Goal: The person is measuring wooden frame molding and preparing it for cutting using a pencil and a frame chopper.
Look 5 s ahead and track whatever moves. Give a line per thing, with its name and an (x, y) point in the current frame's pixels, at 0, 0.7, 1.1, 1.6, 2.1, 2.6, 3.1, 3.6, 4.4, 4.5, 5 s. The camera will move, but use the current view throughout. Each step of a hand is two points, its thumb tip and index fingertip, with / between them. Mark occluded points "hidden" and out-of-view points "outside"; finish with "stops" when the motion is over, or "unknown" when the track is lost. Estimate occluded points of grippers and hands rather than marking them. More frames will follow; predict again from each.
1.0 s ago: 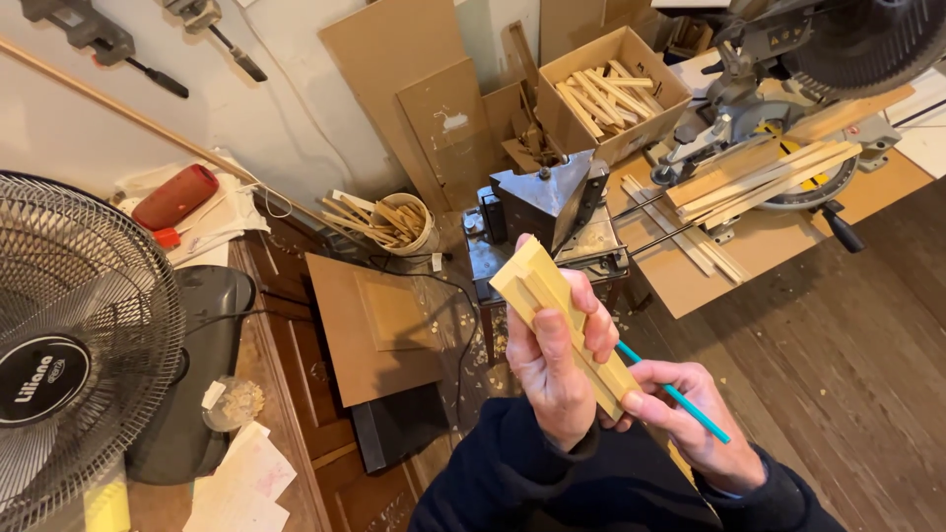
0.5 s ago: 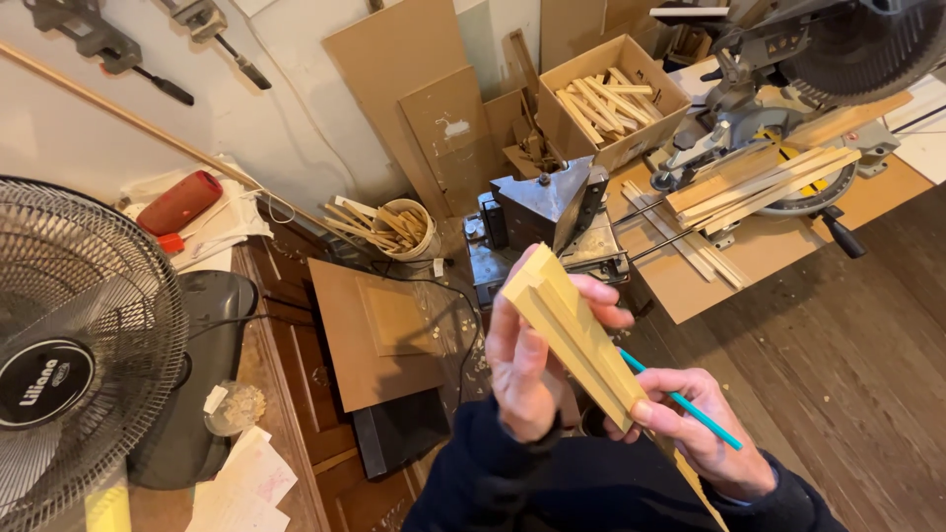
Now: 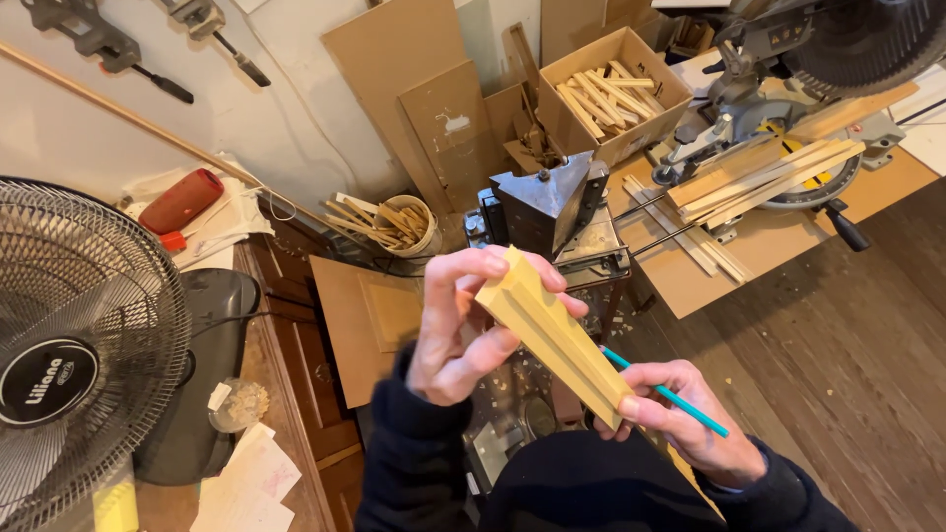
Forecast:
short mitered wooden molding piece: (550, 350) (540, 346) (538, 342) (528, 347) (522, 350) (520, 346) (526, 341) (508, 352) (443, 315) (438, 308) (444, 297)
long wooden molding strip: (628, 399) (627, 403) (618, 393) (616, 392) (615, 391) (630, 394) (628, 388) (633, 380) (642, 329) (635, 322) (635, 313)
teal pencil: (665, 393) (660, 398) (669, 404) (666, 417) (670, 412) (673, 410) (678, 409) (672, 403) (774, 400) (757, 403) (701, 398)
left hand: (519, 332)/(502, 265) (519, 319)/(487, 269) (516, 324)/(477, 271) (497, 331)/(457, 284) (492, 335)/(446, 282) (483, 323)/(438, 276) (488, 325)/(442, 267) (575, 397)/(570, 308) (545, 340)/(528, 288) (540, 332)/(521, 280) (541, 319)/(524, 269)
right hand: (624, 404)/(602, 410) (598, 426)/(600, 369) (596, 415)/(609, 366) (597, 412)/(608, 370) (598, 412)/(607, 369) (602, 410)/(605, 364) (605, 408)/(610, 364) (602, 404)/(606, 361) (774, 404)/(709, 330) (766, 410)/(706, 340) (658, 367)/(653, 353)

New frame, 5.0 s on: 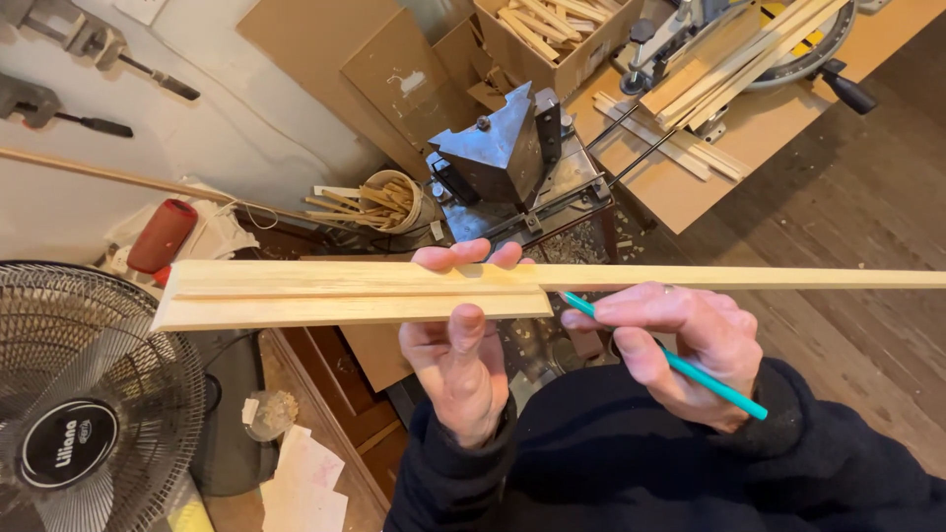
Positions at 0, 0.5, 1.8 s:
short mitered wooden molding piece: (356, 309) (359, 306) (514, 168)
long wooden molding strip: (576, 276) (576, 276) (696, 223)
teal pencil: (665, 356) (649, 353) (848, 271)
left hand: (467, 309)/(448, 252) (473, 306)/(454, 251) (621, 185)/(603, 147)
right hand: (616, 328)/(607, 315) (602, 326)/(597, 312) (795, 286)/(793, 249)

